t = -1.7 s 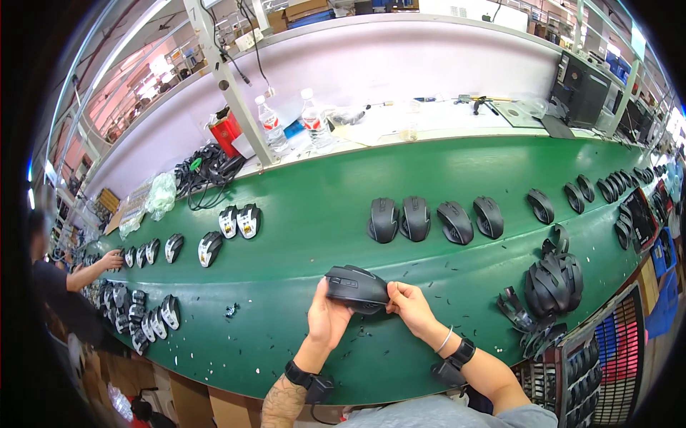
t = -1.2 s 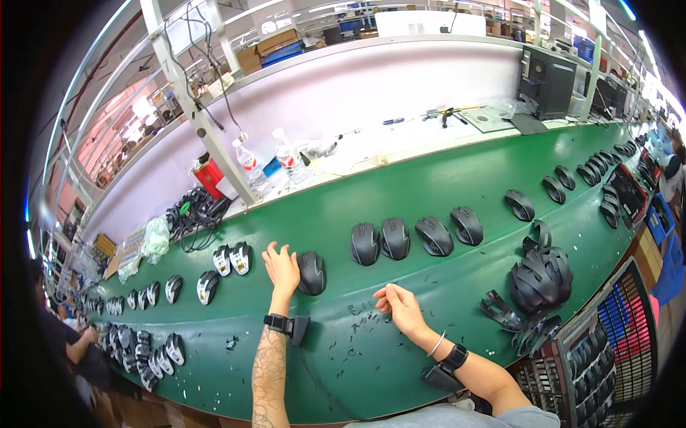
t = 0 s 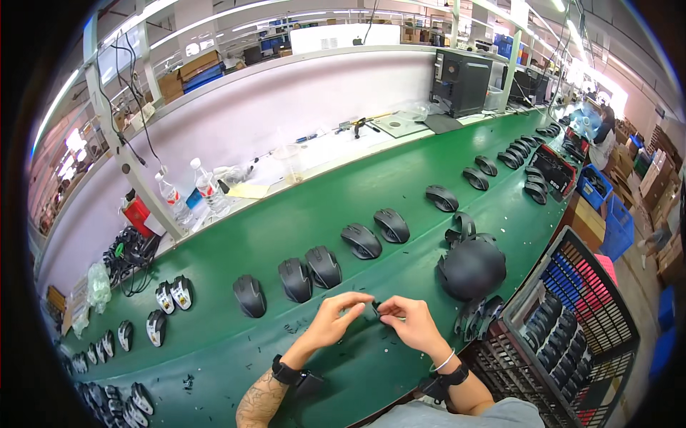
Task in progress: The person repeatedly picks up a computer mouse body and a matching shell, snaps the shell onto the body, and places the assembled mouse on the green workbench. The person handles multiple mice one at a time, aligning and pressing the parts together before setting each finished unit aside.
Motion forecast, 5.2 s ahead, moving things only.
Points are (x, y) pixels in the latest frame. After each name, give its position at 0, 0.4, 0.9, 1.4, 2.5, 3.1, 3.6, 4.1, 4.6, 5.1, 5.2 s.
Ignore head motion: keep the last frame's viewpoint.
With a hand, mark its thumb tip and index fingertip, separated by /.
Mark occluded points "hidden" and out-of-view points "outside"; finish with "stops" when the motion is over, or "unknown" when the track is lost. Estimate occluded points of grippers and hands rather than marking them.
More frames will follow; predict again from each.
computer mouse body: (181, 292) (181, 292) (181, 292) (190, 296) (211, 308) (283, 348) (277, 348) (277, 344) (285, 341) (289, 331) (290, 328)
black mouse shell: (376, 308) (357, 317) (307, 314) (317, 296) (316, 307) (306, 337) (299, 344) (295, 343) (299, 338) (301, 326) (302, 324)
left hand: (364, 309)/(369, 293) (331, 298)/(338, 302) (287, 304)/(295, 307) (198, 268)/(167, 260) (236, 303)/(209, 294) (276, 332)/(288, 319) (300, 347)/(271, 334) (287, 350)/(268, 337) (261, 342)/(287, 335) (276, 332)/(296, 329) (291, 336)/(306, 335)
right hand: (387, 318)/(387, 311) (358, 297)/(353, 286) (315, 327)/(304, 296) (324, 315)/(318, 293) (327, 327)/(312, 300) (310, 354)/(299, 326) (312, 364)/(298, 327) (316, 338)/(322, 343) (319, 327)/(321, 341) (318, 332)/(319, 336) (319, 333)/(320, 337)

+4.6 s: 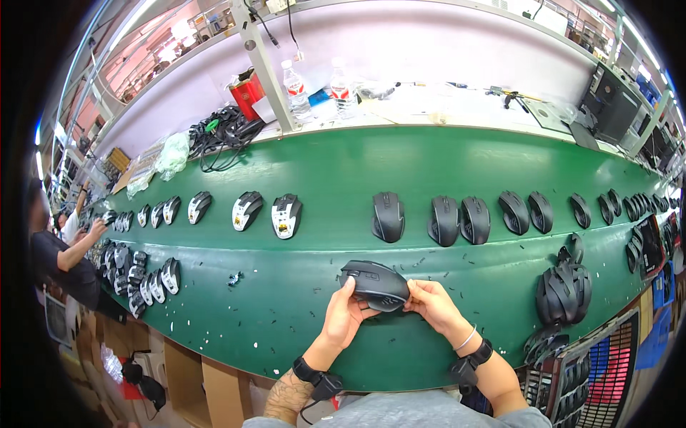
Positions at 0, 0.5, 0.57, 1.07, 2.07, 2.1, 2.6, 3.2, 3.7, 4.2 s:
computer mouse body: (375, 285) (386, 276) (390, 273) (359, 221) (374, 214) stops
black mouse shell: (386, 285) (395, 273) (397, 272) hidden hidden hidden hidden hidden hidden hidden
black mouse shell: hidden hidden hidden hidden (541, 333) (542, 332) (466, 329) (449, 315) (424, 307) (443, 306)
left hand: (345, 274)/(375, 276) (367, 270)/(388, 274) (382, 281)/(394, 284) (347, 231)/(343, 241) (414, 276)/(401, 273) (421, 281)/(409, 278) (459, 329)/(460, 323) (434, 357)/(441, 346) (419, 338)/(414, 333) (435, 312)/(435, 311)
right hand: (410, 281)/(404, 296) (409, 288)/(405, 290) (410, 289)/(407, 292) (517, 328)/(532, 318) (520, 347)/(523, 344) (520, 347)/(523, 344) (466, 327)/(467, 323) (459, 291)/(464, 285) (481, 301)/(486, 289) (441, 319)/(451, 280)

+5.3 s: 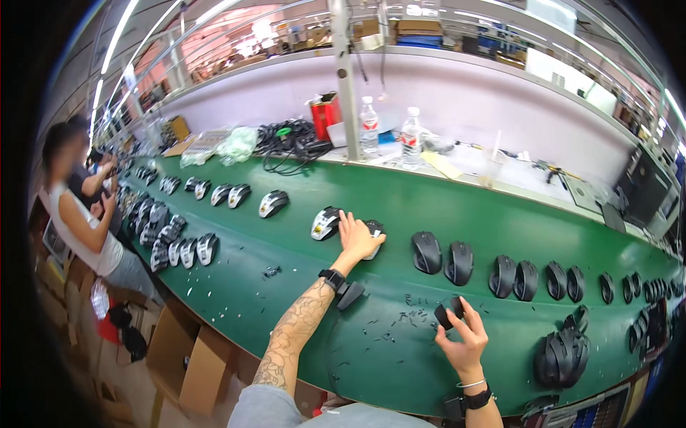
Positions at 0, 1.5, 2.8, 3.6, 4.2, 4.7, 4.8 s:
computer mouse body: (372, 235) (415, 301) (431, 307) (415, 255) (439, 260) stops
black mouse shell: (449, 312) (419, 310) (433, 311) hidden hidden hidden hidden
black mouse shell: hidden hidden hidden hidden (545, 403) (512, 389) (491, 378)
left hand: (383, 238)/(355, 221) (413, 317)/(400, 292) (419, 320)/(422, 333) unknown
right hand: (443, 328)/(450, 312) (433, 324)/(428, 326) (429, 327)/(434, 311) (406, 272)/(429, 281) (517, 414)/(529, 404) (496, 396)/(506, 388) (479, 378)/(487, 369)

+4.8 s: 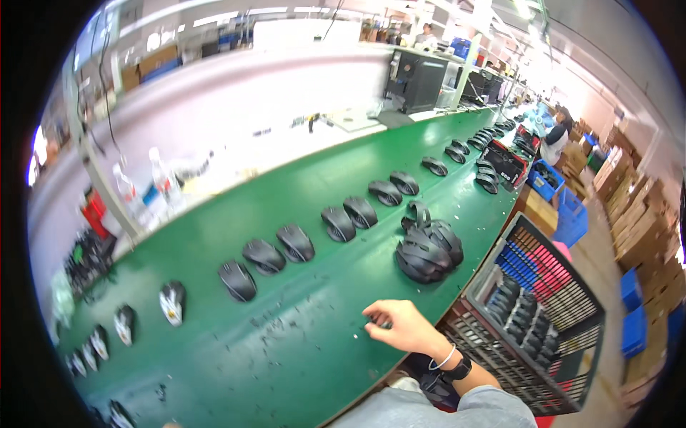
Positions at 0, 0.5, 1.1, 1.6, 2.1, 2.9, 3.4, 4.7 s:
computer mouse body: (173, 302) (173, 302) (173, 302) (173, 302) (179, 291) (235, 327) (240, 333) (239, 320)
black mouse shell: (379, 319) (289, 305) (283, 299) (285, 298) (279, 301) (263, 329) (265, 332) (262, 322)
left hand: outside (291, 306)/(284, 290) (265, 292)/(274, 297) (266, 289)/(276, 294) (197, 296)/(167, 292) (232, 328)/(234, 323) (272, 334)/(244, 330) (218, 333)/(239, 323)
right hand: (369, 327)/(369, 315) (291, 285)/(289, 268) (278, 316)/(277, 279) (288, 314)/(279, 281) (283, 316)/(276, 295) (273, 348)/(264, 310) (276, 350)/(258, 320) (281, 315)/(287, 324)

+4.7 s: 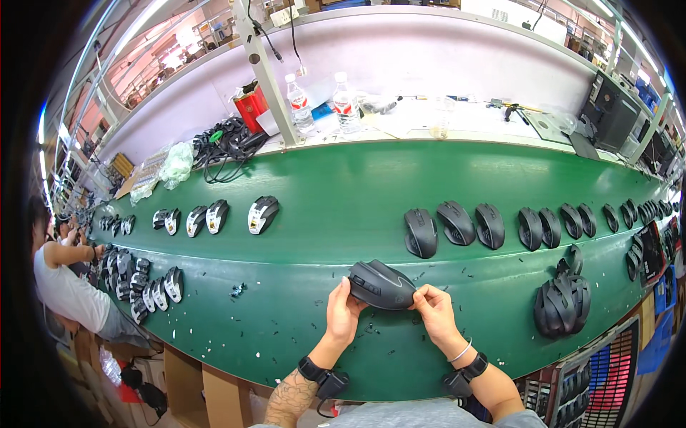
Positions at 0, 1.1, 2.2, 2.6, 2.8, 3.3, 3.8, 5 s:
computer mouse body: (381, 285) (384, 292) (402, 283) (396, 242) stops
computer mouse body: (263, 214) (263, 214) (263, 214) (263, 214) (263, 214) (263, 214) (263, 214) (354, 284)
black mouse shell: hidden hidden hidden hidden (558, 300) (569, 294) (412, 284) (390, 294)
left hand: (342, 276)/(367, 277) (347, 278)/(361, 290) (390, 291)/(395, 304) (358, 240)/(350, 251) (356, 243)/(349, 247) (385, 270)/(380, 271) (398, 271)/(403, 284) (348, 267)/(358, 262)
right hand: (414, 292)/(413, 302) (417, 288)/(407, 294) (420, 285)/(408, 298) (545, 285)/(558, 271) (548, 305)/(564, 289) (559, 315)/(576, 285) (407, 302)/(420, 265) (383, 318)/(400, 281)

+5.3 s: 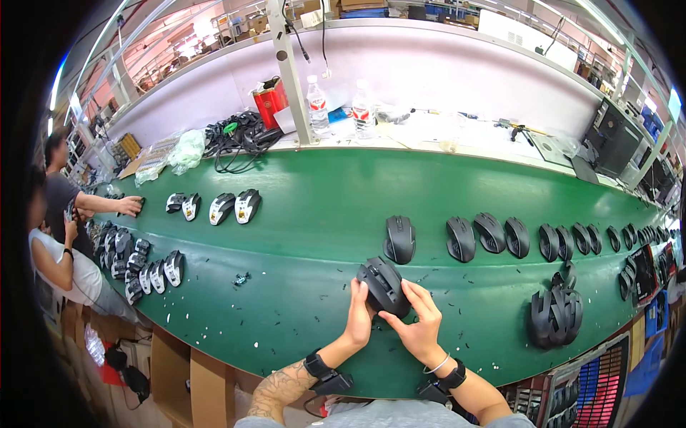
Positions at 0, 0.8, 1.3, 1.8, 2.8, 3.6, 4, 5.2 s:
computer mouse body: (383, 287) (381, 289) (376, 286) (378, 290) (352, 237) (374, 234) stops
computer mouse body: (247, 205) (247, 205) (247, 205) (247, 205) (247, 205) (247, 205) (247, 205) (359, 271)
black mouse shell: hidden hidden hidden hidden hidden (442, 322) (416, 317) (413, 283)
left hand: (364, 282)/(373, 273) (391, 298)/(369, 278) (378, 291)/(364, 274) (346, 269)/(364, 277) (349, 235)/(344, 252) (424, 318)/(424, 319) (401, 309)/(403, 309) (344, 265)/(354, 262)
right hand: (384, 313)/(405, 281) (387, 314)/(395, 279) (404, 294)/(403, 307) (409, 287)/(399, 298) (517, 299)/(536, 283) (436, 342)/(454, 302) (415, 335)/(426, 299) (416, 302)/(412, 283)

